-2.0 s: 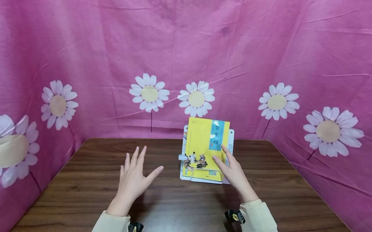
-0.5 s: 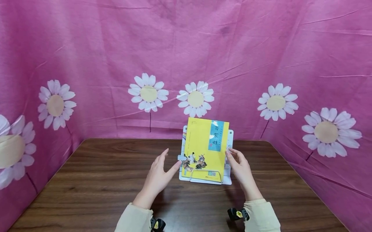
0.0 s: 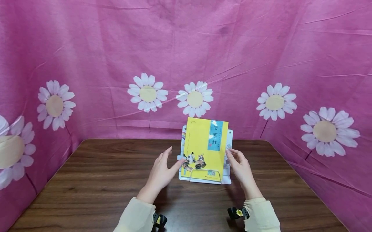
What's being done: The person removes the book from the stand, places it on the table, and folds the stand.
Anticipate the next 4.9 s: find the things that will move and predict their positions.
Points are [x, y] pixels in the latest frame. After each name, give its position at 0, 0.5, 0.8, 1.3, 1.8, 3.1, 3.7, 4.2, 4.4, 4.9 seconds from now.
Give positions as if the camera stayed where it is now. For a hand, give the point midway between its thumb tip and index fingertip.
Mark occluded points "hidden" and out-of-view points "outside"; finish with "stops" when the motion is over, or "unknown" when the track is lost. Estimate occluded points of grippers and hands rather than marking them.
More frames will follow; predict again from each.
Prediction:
yellow book: [205, 149] [205, 149] [205, 149] [205, 149] [204, 149] [204, 148] [205, 145] [208, 140] [210, 136] [211, 128]
left hand: [181, 154] [184, 152] [185, 152] [186, 151] [188, 152] [188, 153] [188, 149] [191, 145] [191, 141] [190, 134]
right hand: [233, 151] [234, 149] [233, 147] [232, 148] [229, 152] [228, 156] [228, 152] [230, 145] [231, 142] [233, 135]

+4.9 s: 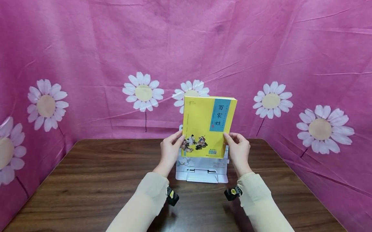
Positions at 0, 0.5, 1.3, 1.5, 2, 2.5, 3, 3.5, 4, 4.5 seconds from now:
yellow book: [208, 127] [203, 128] [198, 137] [196, 139] [191, 143] [188, 149] [186, 153] [183, 155] [179, 157] [177, 157]
left hand: [186, 133] [182, 133] [176, 140] [175, 142] [170, 146] [167, 152] [164, 156] [161, 158] [157, 160] [155, 161]
right hand: [230, 134] [228, 135] [223, 144] [222, 146] [217, 150] [214, 155] [212, 157] [209, 159] [205, 160] [203, 160]

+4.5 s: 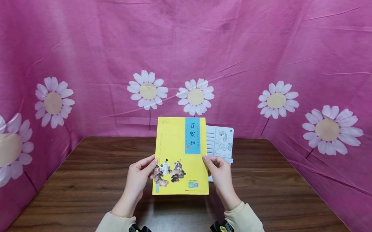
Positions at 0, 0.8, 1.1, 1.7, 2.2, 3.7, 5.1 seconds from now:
yellow book: [181, 155] [175, 157] [170, 158] [162, 160] [157, 164] [148, 177] [144, 180]
left hand: [159, 159] [153, 159] [149, 162] [140, 163] [136, 166] [127, 179] [125, 183]
right hand: [208, 159] [201, 161] [197, 165] [186, 171] [181, 174] [171, 194] [169, 197]

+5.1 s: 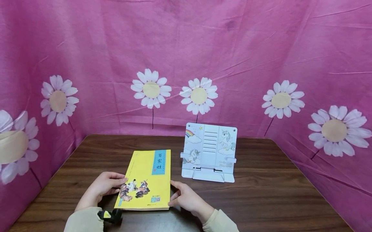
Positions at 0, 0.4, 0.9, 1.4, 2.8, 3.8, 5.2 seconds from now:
left hand: [128, 181] [126, 184] [133, 168] [149, 163] [185, 151] [185, 157] [189, 167]
right hand: [171, 196] [171, 197] [174, 188] [193, 168] [237, 151] [237, 161] [237, 160]

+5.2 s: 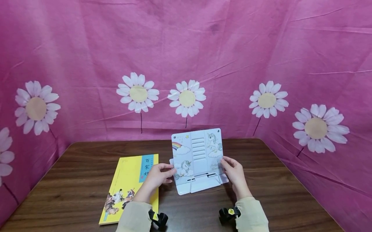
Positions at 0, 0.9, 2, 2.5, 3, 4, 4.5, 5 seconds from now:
white unicorn book stand: [199, 162] [199, 163] [195, 164] [195, 164] [195, 164] [194, 166] stops
left hand: [179, 171] [179, 166] [177, 168] [175, 163] [176, 164] [180, 173] [182, 176] [178, 163]
right hand: [227, 161] [229, 161] [223, 159] [221, 163] [221, 164] [213, 165] [213, 167] [220, 173]

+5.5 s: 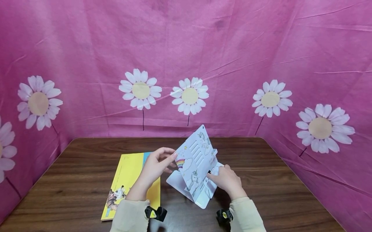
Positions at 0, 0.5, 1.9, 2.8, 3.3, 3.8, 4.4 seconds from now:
left hand: [179, 156] [180, 157] [185, 161] [186, 160] [186, 160] [185, 159] [184, 158]
right hand: [217, 177] [217, 176] [219, 171] [219, 171] [219, 171] [217, 169] [217, 170]

